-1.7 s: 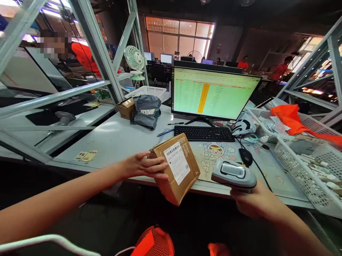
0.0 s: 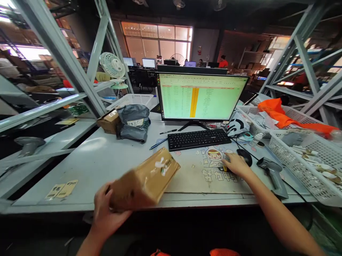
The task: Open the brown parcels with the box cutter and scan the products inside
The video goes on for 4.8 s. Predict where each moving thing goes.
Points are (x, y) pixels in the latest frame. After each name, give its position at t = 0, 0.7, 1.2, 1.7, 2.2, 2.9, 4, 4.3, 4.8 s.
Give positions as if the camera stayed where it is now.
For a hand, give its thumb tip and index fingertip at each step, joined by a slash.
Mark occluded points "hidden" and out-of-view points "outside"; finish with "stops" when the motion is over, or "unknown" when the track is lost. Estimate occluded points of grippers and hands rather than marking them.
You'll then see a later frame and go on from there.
brown cardboard parcel with shipping label: (145, 181) (159, 173) (161, 172) (148, 178) (144, 178) (152, 170) (154, 168) (150, 168) (148, 167)
yellow and black box cutter: (225, 164) (201, 188) (192, 185) (221, 164) (219, 177) (179, 185) (207, 166) (186, 169) (165, 169)
left hand: (129, 199)/(114, 185) (180, 186)/(170, 165) (175, 188)/(172, 166) (130, 202)/(144, 192) (116, 188)/(121, 178) (157, 188)/(156, 166) (144, 171)/(142, 154) (169, 186)/(160, 169) (166, 178)/(160, 170)
right hand: (222, 160)/(224, 153) (205, 195)/(200, 183) (193, 193)/(189, 181) (220, 165)/(218, 160) (219, 180)/(216, 173) (180, 189)/(177, 178) (206, 170)/(203, 164) (187, 172)/(183, 170) (180, 175)/(168, 161)

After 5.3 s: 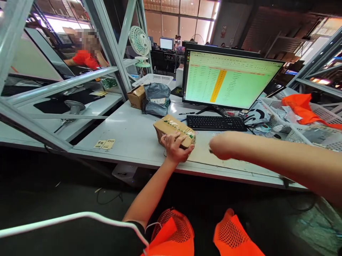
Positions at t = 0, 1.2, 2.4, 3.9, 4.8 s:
brown cardboard parcel with shipping label: (175, 135) (174, 133) (177, 134) (194, 143) (193, 154)
yellow and black box cutter: hidden (191, 132) (227, 150) stops
left hand: (194, 144)/(186, 138) (192, 142)/(186, 137) (177, 138)/(177, 132) (177, 132)/(182, 134) (188, 134)/(187, 136)

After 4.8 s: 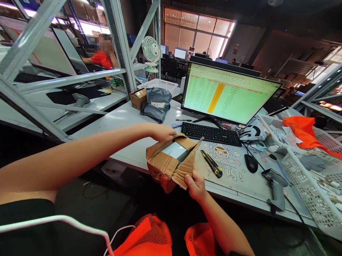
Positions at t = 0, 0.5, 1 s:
flat white product box: (175, 151) (175, 151) (175, 162)
left hand: (173, 141)/(173, 143) (171, 146)/(174, 138) (155, 183)/(153, 185)
right hand: (187, 173)/(180, 177) (189, 173)/(189, 177) (184, 151)/(196, 148)

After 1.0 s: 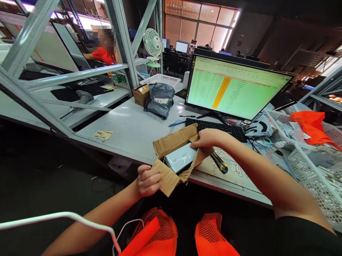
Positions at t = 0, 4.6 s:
flat white product box: (181, 158) (172, 146)
left hand: (162, 178)/(160, 180) (162, 149)/(154, 139)

